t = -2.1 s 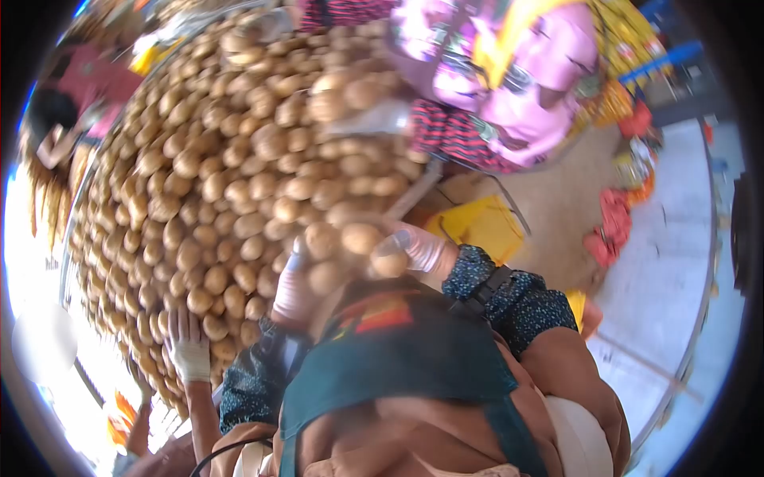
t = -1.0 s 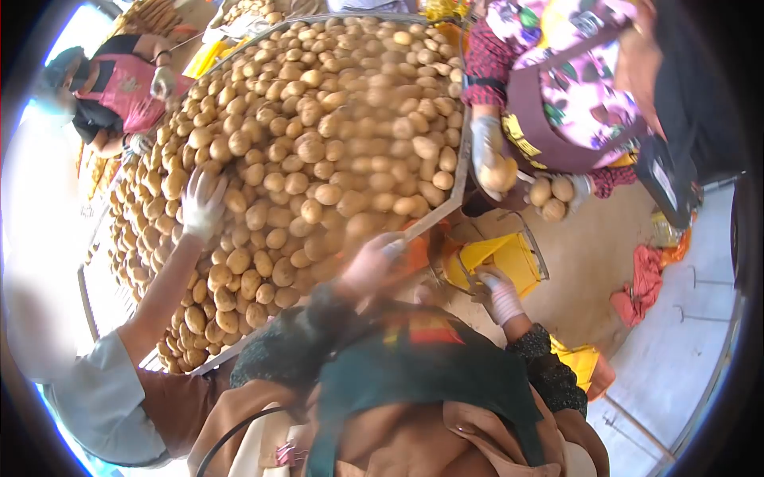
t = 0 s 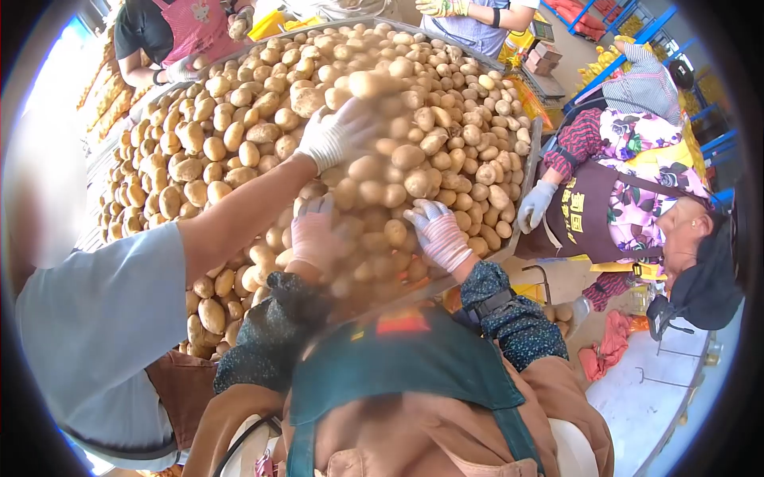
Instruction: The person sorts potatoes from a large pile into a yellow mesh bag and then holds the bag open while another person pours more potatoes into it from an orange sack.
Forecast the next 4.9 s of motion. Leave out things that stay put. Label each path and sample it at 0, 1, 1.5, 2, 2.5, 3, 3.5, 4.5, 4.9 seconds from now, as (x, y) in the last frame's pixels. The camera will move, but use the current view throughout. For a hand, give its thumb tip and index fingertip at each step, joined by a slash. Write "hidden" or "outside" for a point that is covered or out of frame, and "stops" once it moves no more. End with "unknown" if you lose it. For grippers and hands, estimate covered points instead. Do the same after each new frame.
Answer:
large round potato: hidden hidden hidden hidden hidden hidden hidden (378, 255) (359, 228)
left hand: (344, 224)/(330, 195) (386, 225)/(384, 219) (343, 252)/(350, 240) (345, 248)/(353, 239) (344, 210)/(350, 201) (333, 219)/(338, 209) (331, 249)/(335, 239) (365, 258)/(392, 249) (340, 231)/(374, 224)
right hand: (419, 227)/(407, 212) (447, 245)/(446, 226) (375, 260)/(367, 242) (398, 235)/(388, 222) (396, 219)/(379, 218) (390, 213)/(380, 201) (375, 232)/(366, 223) (386, 281)/(387, 226) (369, 252)/(370, 204)

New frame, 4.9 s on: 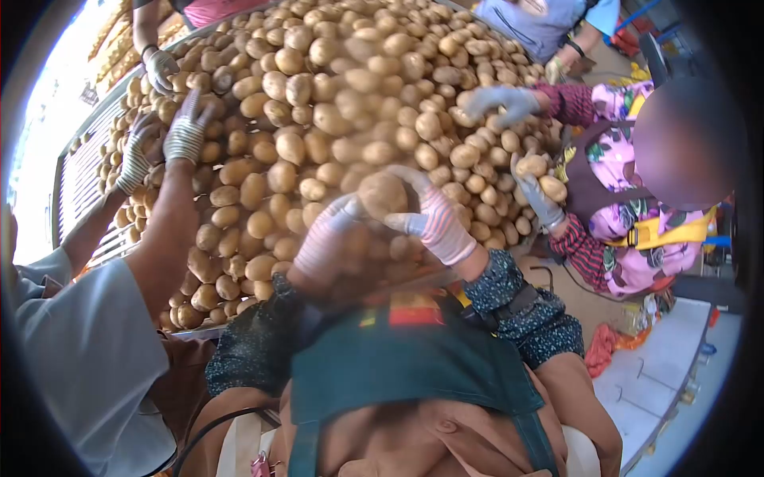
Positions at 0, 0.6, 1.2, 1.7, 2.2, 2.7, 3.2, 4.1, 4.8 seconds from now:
large round potato: (382, 194) (442, 220) (489, 293) (509, 308) hidden hidden hidden hidden hidden
small potato: hidden (370, 234) (429, 250) hidden hidden hidden hidden hidden hidden
smooth round potato: hidden hidden hidden hidden hidden hidden (313, 193) (347, 211) (362, 222)
left hand: (366, 194)/(402, 192) (370, 207)/(386, 209) (430, 234)/(434, 231) (406, 204)/(400, 194) (363, 267)/(359, 250) (320, 233)/(333, 208) (306, 189)/(317, 180) (328, 184)/(369, 200) (352, 191)/(375, 202)
right hand: (387, 221)/(394, 171) (468, 217)/(436, 191) (502, 277)/(489, 270) (522, 302)/(524, 305) (445, 268)/(437, 253) (434, 240)/(422, 228) (445, 199)/(432, 185) (410, 221)/(419, 198) (465, 186)/(432, 181)

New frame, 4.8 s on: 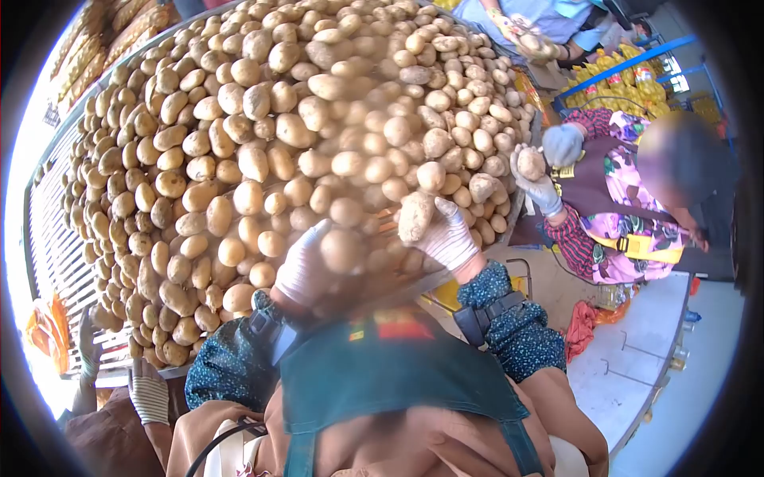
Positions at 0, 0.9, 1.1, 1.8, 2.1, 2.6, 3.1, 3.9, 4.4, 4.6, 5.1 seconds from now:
smooth round potato: (341, 249) (376, 250) (420, 252) (521, 304) hidden hidden hidden hidden hidden hidden hidden
rough muddy potato: (414, 217) (453, 239) (480, 266) (498, 352) (488, 333) (419, 294) hidden hidden hidden hidden hidden
left hand: (327, 217)/(352, 226) (360, 236)/(373, 229) (399, 221)/(419, 229) (503, 294)/(503, 280) (453, 292)/(454, 282) (309, 298)/(306, 285) (281, 324)/(276, 310) (251, 75)/(291, 50) (217, 251)/(251, 233) (238, 259)/(260, 250) (240, 267)/(251, 263)
right hand: (444, 197)/(409, 194) (474, 237)/(445, 219) (489, 265)/(477, 262) (511, 345)/(505, 342) (495, 331)/(491, 317) (414, 291)/(406, 294) (346, 73)/(352, 65) (352, 188)/(344, 158) (296, 161)/(293, 147) (279, 156)/(278, 125) (292, 146)/(296, 120)

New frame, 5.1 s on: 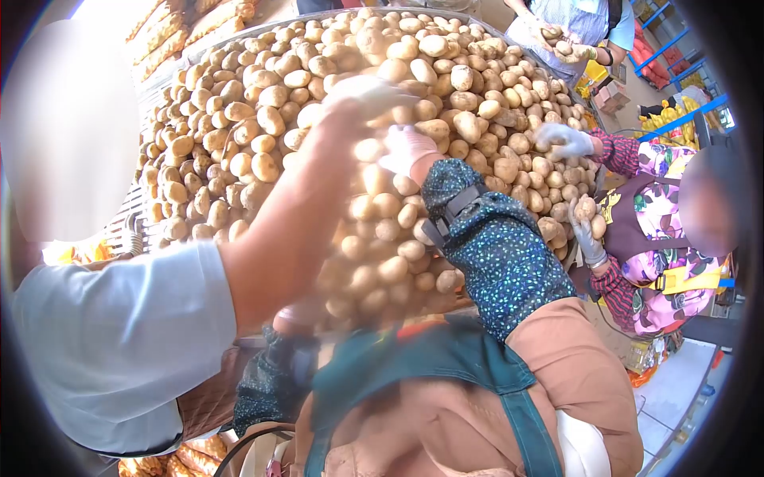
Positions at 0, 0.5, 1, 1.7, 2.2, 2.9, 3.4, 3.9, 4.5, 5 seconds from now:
large oval potato: hidden (400, 185) (361, 252) (365, 247) (384, 240) (517, 299) (554, 325) hidden hidden hidden
tan potato: hidden (359, 282) (352, 293) (358, 289) (372, 284) (493, 320) hidden hidden hidden hidden
pair of potatoes: hidden hidden hidden (419, 174) (467, 205) (519, 353) (521, 336) hidden hidden hidden
left hand: (325, 247)/(335, 246) (355, 251)/(367, 229) (330, 256)/(373, 248) (335, 244)/(378, 242) (355, 238)/(396, 235) (517, 289)/(512, 298) (552, 323)/(547, 329) (410, 300)/(404, 284) (354, 318)/(340, 284) (259, 307)/(261, 281)
right hand: (384, 156)/(390, 134) (400, 207)/(410, 159) (365, 183)/(375, 169) (397, 168)/(415, 153) (486, 186)/(453, 182) (535, 345)/(523, 336) (529, 342)/(526, 334) (525, 331)/(525, 319) (404, 286)/(383, 269) (402, 262)/(402, 260)

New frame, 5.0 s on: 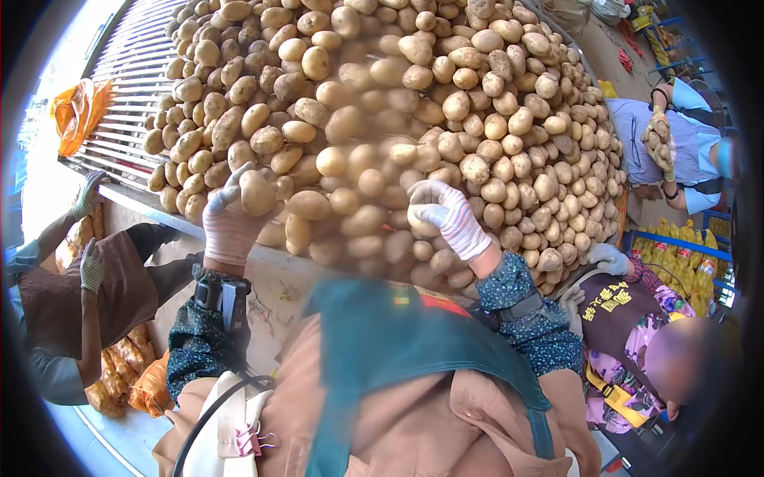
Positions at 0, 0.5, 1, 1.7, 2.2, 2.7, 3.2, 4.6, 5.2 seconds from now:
pair of large potatoes: (257, 192) (311, 208) (279, 195) (410, 232) (472, 287) (520, 362) hidden hidden hidden
pair of yellow potatoes: (423, 219) (415, 214) (407, 208) (482, 262) (465, 355) hidden hidden hidden hidden
handful of round potatoes: hidden hidden hidden hidden hidden hidden hidden (297, 221) (279, 235)
left hand: (242, 188)/(256, 162) (314, 222)/(318, 189) (275, 183)/(289, 161) (409, 193)/(448, 215) (491, 272)/(486, 280) (546, 338)/(539, 346) (421, 291)/(424, 294) (310, 234)/(287, 197) (263, 208)/(281, 206)
right hand: (411, 210)/(411, 208) (370, 231)/(377, 204) (401, 201)/(397, 193) (500, 260)/(470, 238) (475, 354)/(467, 351) (477, 364)/(475, 353) (466, 345)/(465, 339) (397, 245)/(391, 231) (403, 175)/(403, 143)

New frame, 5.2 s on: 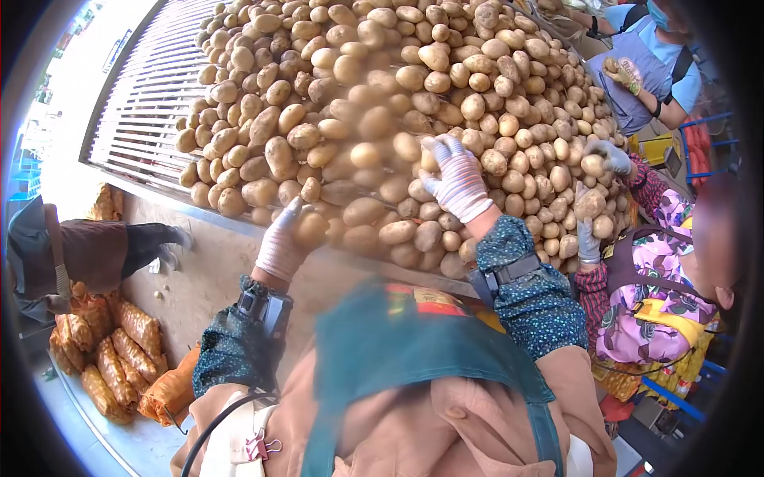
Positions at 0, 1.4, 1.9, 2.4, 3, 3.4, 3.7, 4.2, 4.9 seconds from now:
handful of round potatoes: (310, 229) (320, 233) (336, 243) (311, 252) (407, 226) (479, 288) (498, 328) hidden hidden
pair of round potatoes: hidden hidden hidden (357, 211) (489, 248) (487, 356) (475, 371) hidden hidden
left hand: (297, 202)/(312, 202) (293, 210)/(325, 209) (296, 223)/(343, 214) (274, 235)/(311, 227) (385, 177)/(427, 201) (493, 248)/(499, 279) (520, 300)/(514, 325) (501, 314)/(500, 305) (453, 221)/(455, 207)
right hand: (425, 171)/(425, 141) (394, 197)/(397, 191) (389, 200)/(389, 198) (366, 223)/(365, 197) (503, 245)/(473, 220) (490, 357)/(493, 334) (484, 372)/(485, 363) (479, 356)/(480, 349) (504, 307)/(511, 296)

